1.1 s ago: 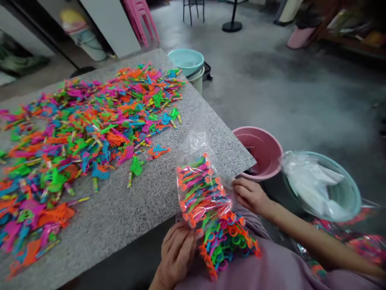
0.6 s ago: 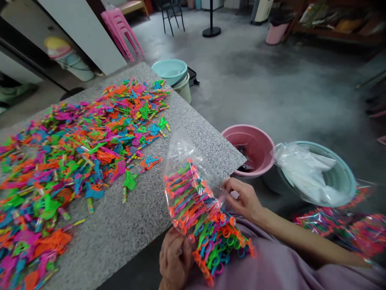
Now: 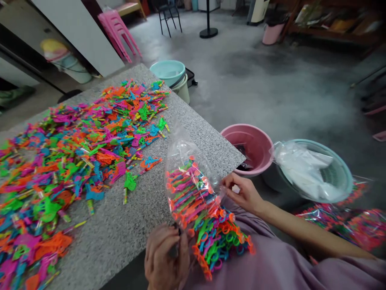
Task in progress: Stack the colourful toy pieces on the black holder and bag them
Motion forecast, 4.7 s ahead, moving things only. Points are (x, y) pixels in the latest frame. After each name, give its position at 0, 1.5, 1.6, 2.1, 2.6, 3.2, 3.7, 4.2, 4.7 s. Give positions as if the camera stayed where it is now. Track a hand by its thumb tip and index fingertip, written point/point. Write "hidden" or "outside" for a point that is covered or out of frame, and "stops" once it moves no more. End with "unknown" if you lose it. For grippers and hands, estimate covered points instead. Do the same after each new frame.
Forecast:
clear plastic bag with stacked colourful toys: (198, 206) (177, 160) (176, 159) (173, 161) (172, 160) (170, 157) (169, 175) (197, 213) (190, 221)
left hand: (183, 233)/(181, 237) (194, 185)/(190, 174) (195, 185)/(190, 174) (193, 187)/(189, 173) (191, 186)/(188, 173) (192, 182)/(186, 170) (148, 177)/(143, 168) (168, 233)/(173, 231) (158, 251)/(166, 243)
right hand: (224, 190)/(229, 193) (191, 170)/(191, 171) (191, 169)/(191, 171) (191, 170)/(192, 171) (191, 171)/(191, 173) (190, 171)/(187, 172) (188, 163)/(186, 161) (220, 207)/(212, 209) (217, 211)/(213, 213)

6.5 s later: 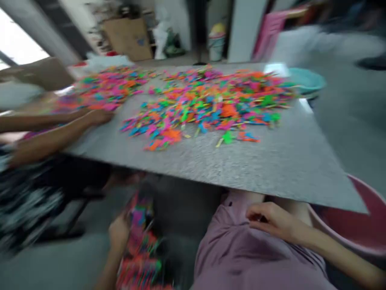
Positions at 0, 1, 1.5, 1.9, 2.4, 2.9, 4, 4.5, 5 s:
black slotted holder: hidden hidden (304, 186) outside (266, 160) (262, 156) (266, 156) (269, 156) (273, 154)
orange and blue toy gun: (247, 137) (247, 137) (247, 137) (247, 137) (247, 137) (252, 136) (254, 164) (249, 156) (249, 156)
green toy gun: (227, 138) (227, 138) (227, 138) (227, 138) (227, 138) (227, 138) (227, 138) (224, 138) (255, 135)

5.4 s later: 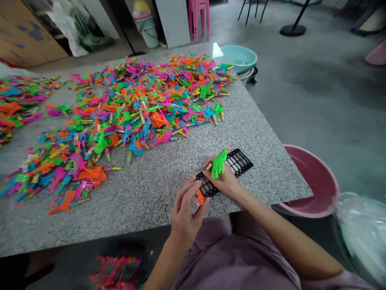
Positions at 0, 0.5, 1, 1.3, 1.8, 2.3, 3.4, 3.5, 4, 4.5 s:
black slotted holder: (224, 172) (229, 169) (231, 172) (226, 175) (224, 176) (230, 171) (223, 160) (223, 162) stops
green toy gun: (218, 164) (195, 176) (192, 171) (192, 171) (193, 169) (193, 169) (191, 167) (191, 167) (191, 167) (188, 168)
blue toy gun: (209, 113) (209, 113) (209, 113) (207, 112) (227, 140) (212, 184) (205, 181) (204, 181) (204, 187) (204, 191)
left hand: (205, 197)/(201, 185) (204, 197)/(198, 186) (202, 197)/(201, 189) (201, 198)/(202, 189) (205, 202)/(204, 193) (205, 200)/(203, 192) (204, 196)/(202, 182) (204, 197)/(202, 184) (204, 201)/(199, 185) (208, 206)/(202, 186)
right hand: (203, 173)/(204, 168) (197, 178)/(191, 172) (197, 178)/(190, 171) (209, 136)/(206, 131) (221, 156)/(223, 154) (208, 194)/(209, 192) (218, 200)/(202, 175) (216, 199)/(200, 175) (210, 199)/(199, 180) (213, 198)/(200, 179)

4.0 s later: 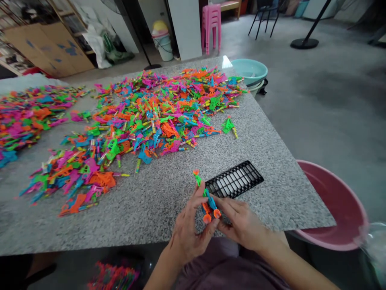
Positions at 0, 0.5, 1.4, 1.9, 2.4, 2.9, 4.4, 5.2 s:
black slotted holder: (233, 181) (232, 180) (233, 193) (238, 193) (231, 189) (229, 189) (233, 188) (231, 185)
orange and blue toy gun: (206, 213) (208, 216) (195, 218) (196, 220) (198, 212) stops
green toy gun: (199, 180) (196, 181) (195, 182) (196, 182) (190, 179) (190, 183) hidden hidden
blue toy gun: (212, 204) (214, 207) (204, 210) (205, 210) (201, 208) (202, 210) (202, 212) (201, 209)
green toy gun: (228, 126) (228, 126) (232, 132) (210, 182) (197, 181) (198, 182) hidden hidden
orange and blue toy gun: (209, 130) (209, 130) (209, 130) (209, 130) (208, 130) (219, 133) (207, 201) (207, 207)
left hand: (212, 220)/(208, 202) (216, 226)/(210, 203) (207, 208)/(206, 202) (208, 207)/(208, 201) (203, 205)/(206, 190) (205, 206)/(210, 193) (202, 210)/(208, 184) (208, 215)/(208, 183)
right hand: (218, 218)/(207, 197) (222, 217)/(208, 196) (233, 145)/(235, 146) (206, 186)/(202, 182) (212, 145)/(208, 141) (217, 134)/(223, 132) (214, 213)/(210, 204) (218, 214)/(205, 190)

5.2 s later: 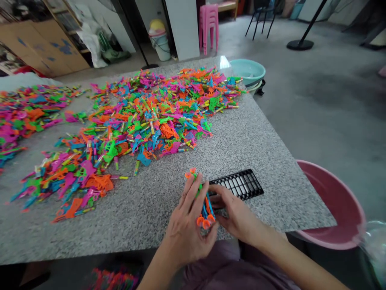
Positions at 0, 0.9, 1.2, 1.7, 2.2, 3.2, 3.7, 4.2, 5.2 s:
black slotted holder: (234, 187) (231, 188) (231, 195) (231, 196) (234, 193) (231, 196) (233, 192) (231, 194) (228, 187)
orange and blue toy gun: (209, 209) (205, 211) (202, 218) (204, 217) (205, 215) hidden hidden hidden hidden
pink and green toy gun: hidden hidden (203, 152) (224, 168) (211, 179) (202, 198) (202, 196) hidden hidden
blue and green toy gun: hidden (206, 160) (206, 160) (206, 160) (206, 160) (213, 162) (224, 202) (203, 196) (207, 203)
left hand: (211, 217)/(210, 185) (204, 210)/(209, 201) (202, 216)/(207, 205) (205, 214)/(207, 204) (206, 215)/(208, 203) (206, 212)/(209, 193) (206, 213)/(211, 199) (205, 211)/(208, 187) (200, 219)/(206, 193)
right hand: (221, 216)/(207, 192) (201, 140)/(205, 133) (214, 152)/(209, 146) (227, 173)/(227, 175) (206, 188)/(203, 181) (223, 164)/(221, 165) (213, 210)/(213, 204) (210, 208)/(208, 201) (212, 214)/(205, 194)

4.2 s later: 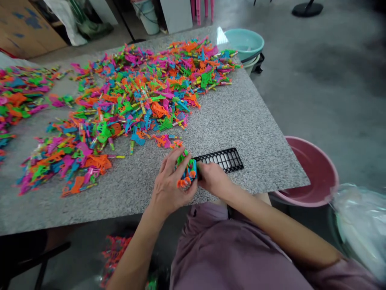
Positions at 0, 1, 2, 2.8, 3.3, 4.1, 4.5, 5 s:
black slotted holder: (216, 163) (214, 158) (212, 157) (195, 164) (205, 167) (209, 162) (205, 160) (206, 160)
blue and green toy gun: (192, 168) (192, 167) (190, 169) (173, 172) (177, 177) hidden hidden hidden
orange and pink toy gun: (163, 140) (163, 140) (163, 140) (163, 140) (195, 135) (191, 158) (192, 165) (186, 165)
left hand: (194, 179)/(194, 157) (189, 185)/(193, 163) (188, 155)/(185, 139) (197, 203)/(194, 171) (192, 192)/(195, 174) (193, 186)/(198, 173) (191, 186)/(195, 174) (189, 186)/(193, 176)
right hand: (200, 180)/(199, 175) (200, 182)/(193, 165) (203, 182)/(190, 164) (205, 161)/(193, 146) (206, 134)/(205, 136) (196, 166)/(190, 162) (187, 170)/(185, 169) (186, 169)/(184, 169)

